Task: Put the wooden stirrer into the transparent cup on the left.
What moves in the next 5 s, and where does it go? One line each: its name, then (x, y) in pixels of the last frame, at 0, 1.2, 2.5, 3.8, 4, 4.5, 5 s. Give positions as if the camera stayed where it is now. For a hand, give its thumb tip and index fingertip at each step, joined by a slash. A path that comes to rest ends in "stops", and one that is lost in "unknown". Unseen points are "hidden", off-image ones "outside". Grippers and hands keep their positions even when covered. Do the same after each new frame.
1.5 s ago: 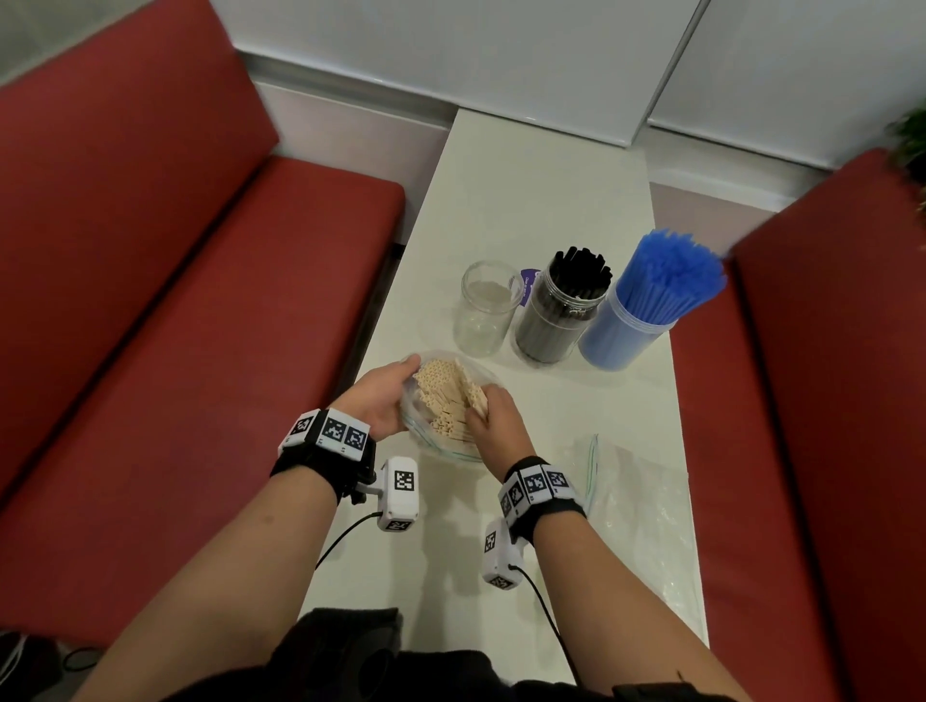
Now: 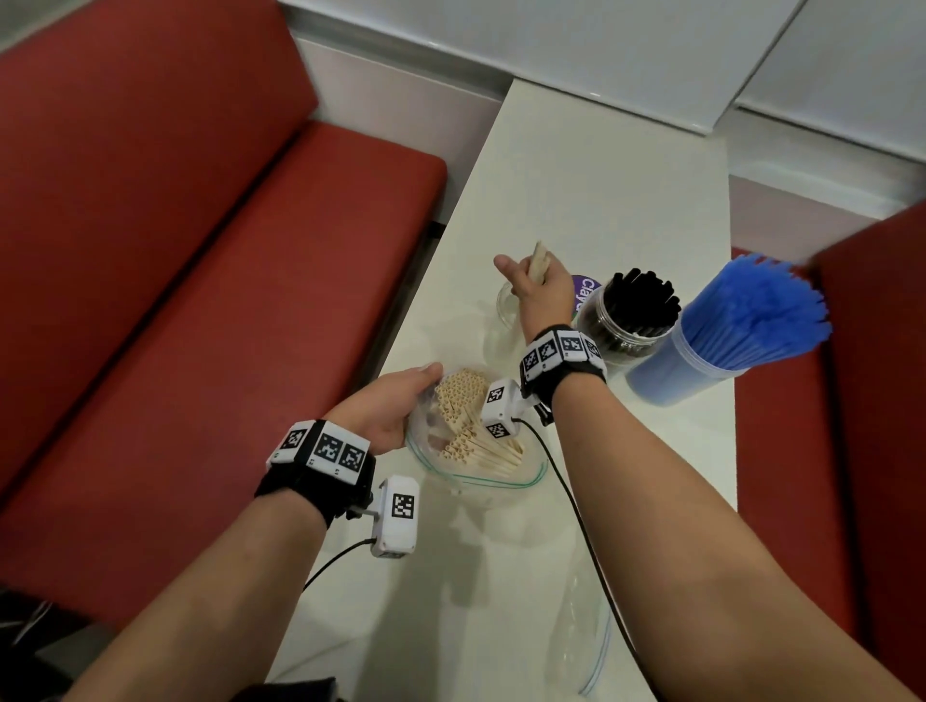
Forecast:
clear zip bag of wooden stirrers: (475, 430) (468, 451) (472, 431) (479, 430) (478, 430) (472, 435) (475, 438)
bunch of wooden stirrers: (537, 271) (515, 324) (515, 324) hidden hidden hidden hidden
bunch of wooden stirrers: hidden (486, 453) (566, 329) hidden hidden hidden hidden
left hand: (441, 369)/(464, 380) (432, 395)/(454, 415) (442, 376)/(467, 393) (451, 367)/(471, 383) (447, 371)/(468, 386) (452, 386)/(470, 394) (448, 387)/(461, 401)
right hand: (495, 257)/(522, 279) (491, 475)/(492, 455) (541, 291)/(542, 303) (484, 292)/(507, 257) (517, 286)/(523, 251) (490, 466)/(505, 410) (510, 441)/(514, 434)

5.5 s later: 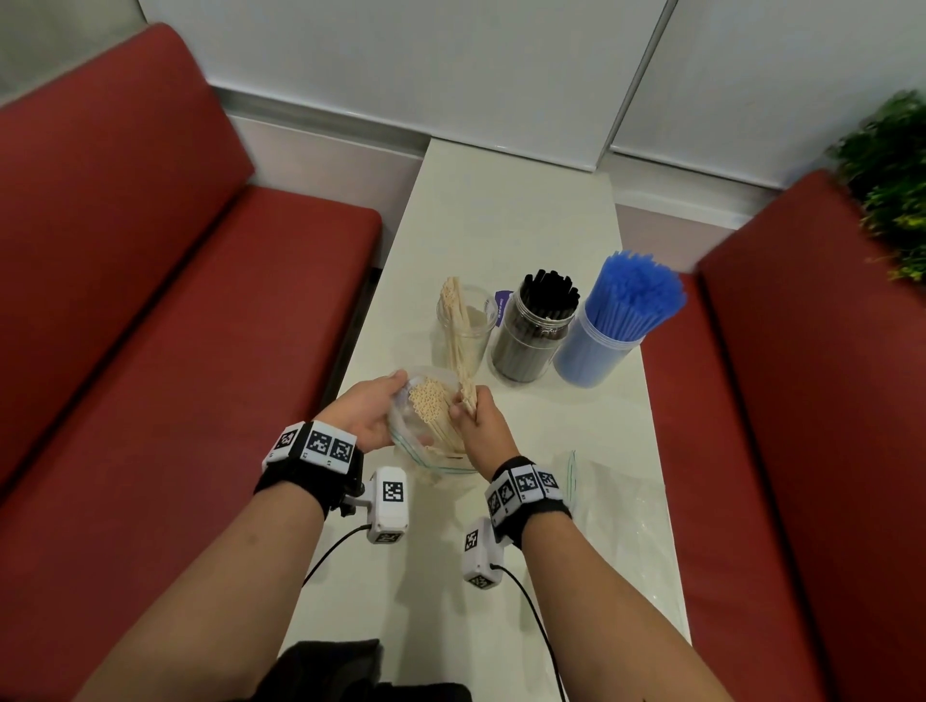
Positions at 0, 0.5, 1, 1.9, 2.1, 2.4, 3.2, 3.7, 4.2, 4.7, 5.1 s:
clear zip bag of wooden stirrers: (433, 421) (446, 418) (437, 411) (436, 417) (445, 432) (462, 439) (457, 421) (452, 408) (450, 407) (451, 412) (459, 418)
bunch of wooden stirrers: (469, 395) (528, 199) (485, 282) hidden hidden hidden hidden hidden hidden hidden hidden
bunch of wooden stirrers: hidden hidden hidden hidden hidden (484, 437) (497, 377) (506, 227) (480, 285) hidden hidden
left hand: (409, 376)/(425, 389) (408, 374)/(428, 388) (403, 368)/(427, 382) (411, 376)/(432, 388) (416, 389)/(438, 405) (427, 400)/(447, 413) (420, 379)/(442, 394) (416, 363)/(442, 378) (421, 363)/(441, 375) (419, 371)/(442, 383) (418, 376)/(444, 387)
right hand: (454, 404)/(455, 402) (503, 197)/(505, 195) (469, 288)/(473, 283) (452, 428)/(451, 394) (462, 460)/(465, 424) (486, 449)/(481, 441) (486, 370)/(486, 356) (497, 220)/(500, 214) (470, 291)/(466, 288) (464, 298)/(472, 274) (495, 316)/(477, 299)

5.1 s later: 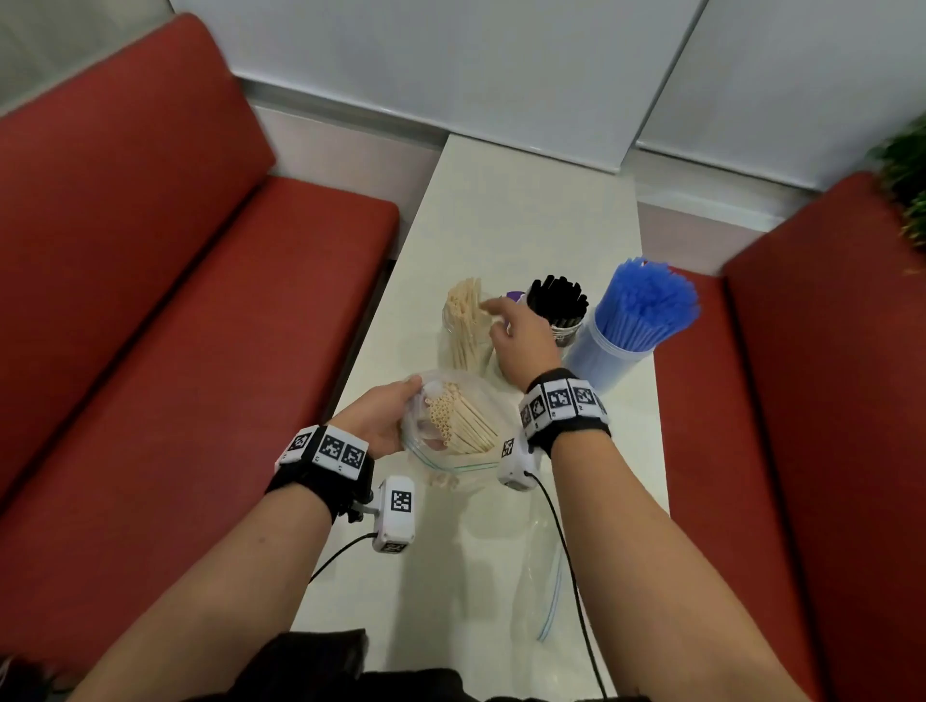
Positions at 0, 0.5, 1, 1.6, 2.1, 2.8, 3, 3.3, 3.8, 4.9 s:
clear zip bag of wooden stirrers: (457, 424) (451, 435) (447, 425) (448, 417) (454, 412) (446, 404) (442, 405) (442, 403) (444, 399) (436, 409)
bunch of wooden stirrers: hidden hidden (467, 436) (474, 404) (527, 225) (485, 274) hidden hidden hidden hidden
left hand: (419, 381)/(444, 392) (418, 380)/(421, 398) (403, 377)/(425, 393) (411, 369)/(432, 387) (407, 363)/(431, 384) (405, 355)/(429, 378) (404, 355)/(428, 378) (405, 355)/(426, 377) (420, 378)/(426, 376) (402, 419)/(424, 389)
right hand: (497, 324)/(480, 305) (485, 482)/(471, 457) (467, 448)/(467, 446) (462, 402)/(462, 402) (533, 207)/(526, 200) (485, 264)/(479, 246) (461, 286)/(464, 279) (448, 270)/(477, 238) (464, 320)/(446, 325) (457, 403)/(459, 401)

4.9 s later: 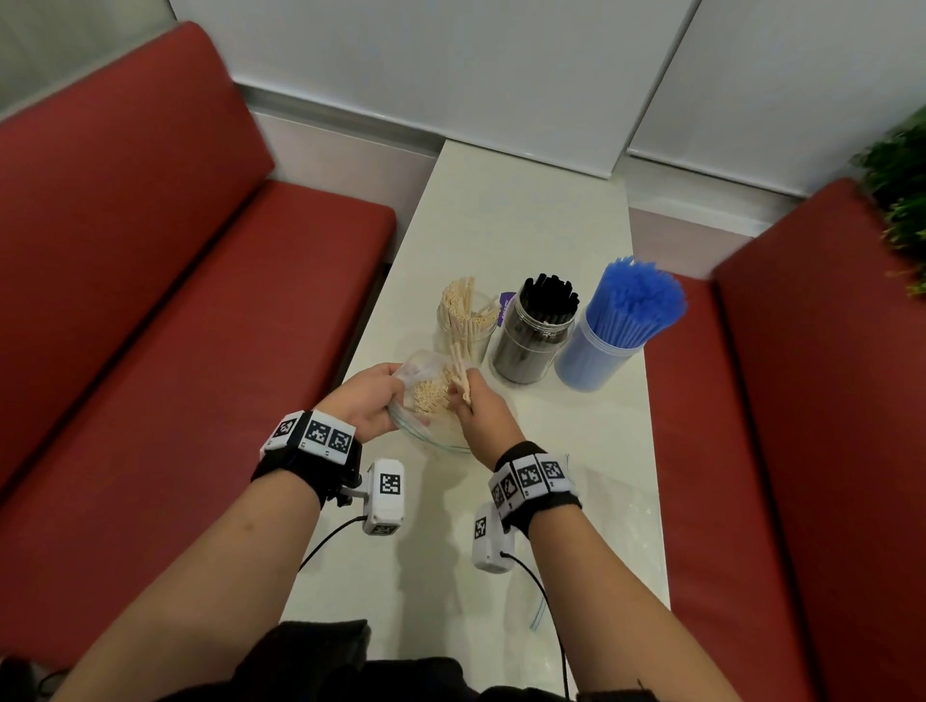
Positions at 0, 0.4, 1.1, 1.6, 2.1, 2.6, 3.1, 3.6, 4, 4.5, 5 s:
clear zip bag of wooden stirrers: (431, 401) (440, 407) (440, 408) (436, 409) (441, 411) (435, 405) (447, 418) (434, 405) (437, 418) (452, 408) (448, 395)
bunch of wooden stirrers: (463, 379) (490, 312) (491, 268) hidden hidden hidden hidden hidden hidden hidden hidden
bunch of wooden stirrers: hidden hidden hidden hidden hidden hidden (452, 419) (467, 380) (475, 391) (518, 216) (505, 243)
left hand: (398, 410)/(420, 382) (396, 414)/(420, 390) (387, 403)/(410, 386) (386, 406)/(410, 387) (388, 412)/(409, 394) (407, 371)/(426, 379) (411, 381)/(434, 386) (405, 374)/(427, 380) (405, 381)/(428, 391) (409, 368)/(433, 381) (405, 359)/(428, 365)
right hand: (452, 395)/(454, 393) (468, 292)/(469, 311) (463, 251)/(478, 270) (431, 294)/(455, 273) (421, 312)/(448, 273) (460, 411)/(455, 403) (472, 436)/(472, 409) (459, 387)/(462, 386) (449, 356)/(454, 378) (498, 171)/(514, 211) (484, 215)/(496, 246)

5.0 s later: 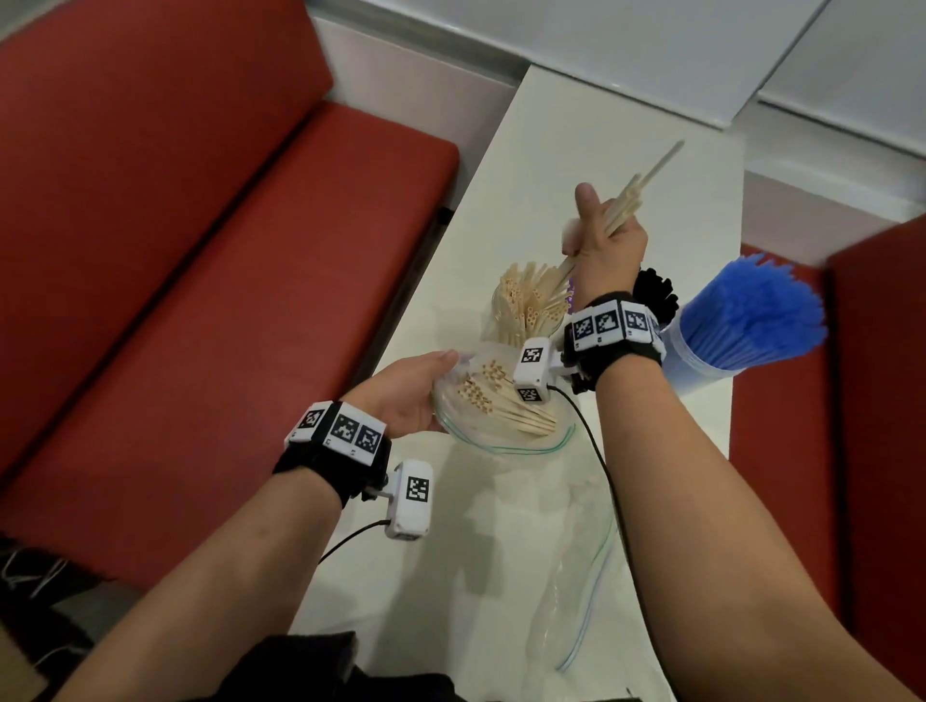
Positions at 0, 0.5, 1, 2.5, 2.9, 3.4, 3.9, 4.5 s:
clear zip bag of wooden stirrers: (499, 402) (494, 401) (497, 404) (494, 414) (485, 422) (477, 420) (478, 412) (492, 406)
bunch of wooden stirrers: (602, 229) (576, 257) hidden hidden hidden hidden hidden hidden
bunch of wooden stirrers: hidden hidden hidden (503, 403) (505, 422) (508, 414) (529, 372) (623, 205)
left hand: (455, 355)/(481, 362) (453, 358)/(479, 365) (451, 358)/(478, 364) (462, 363)/(488, 374) (477, 364)/(486, 388) (447, 366)/(461, 388) (443, 361)/(459, 387) (449, 352)/(464, 376)
right hand: (581, 189)/(590, 231) (552, 226)/(553, 269) (572, 201)/(572, 210) (492, 444)/(523, 390) (503, 433)/(493, 407) (499, 413)/(498, 412) (509, 362)/(513, 361) (618, 143)/(616, 186)

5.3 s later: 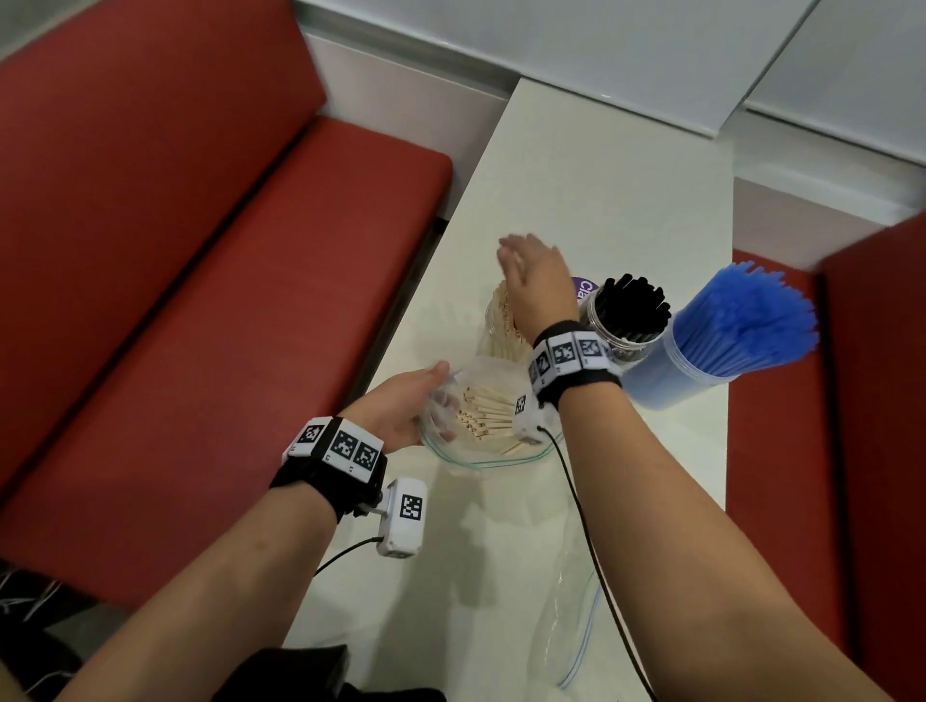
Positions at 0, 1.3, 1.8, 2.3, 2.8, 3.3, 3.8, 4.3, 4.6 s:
clear zip bag of wooden stirrers: (483, 415) (481, 424) (492, 473) (492, 475) (484, 450) (470, 447) (479, 442) (485, 441) (493, 448)
bunch of wooden stirrers: hidden hidden hidden (489, 469) (513, 440) (512, 443) (515, 448) (555, 425) (692, 191)
left hand: (447, 363)/(466, 382) (463, 415)/(475, 397) (450, 442)/(477, 404) (452, 459)/(481, 423) (441, 416)/(465, 395) (438, 413)/(460, 398) (442, 412)/(463, 394) (445, 412)/(466, 395) (448, 411)/(472, 399)
right hand: (506, 252)/(499, 249) (497, 429)/(480, 442) (500, 502)/(499, 490) (486, 482)/(495, 442) (497, 439)/(496, 425) (482, 439)/(488, 429) (487, 445)/(484, 437) (533, 369)/(533, 409) (693, 62)/(683, 165)

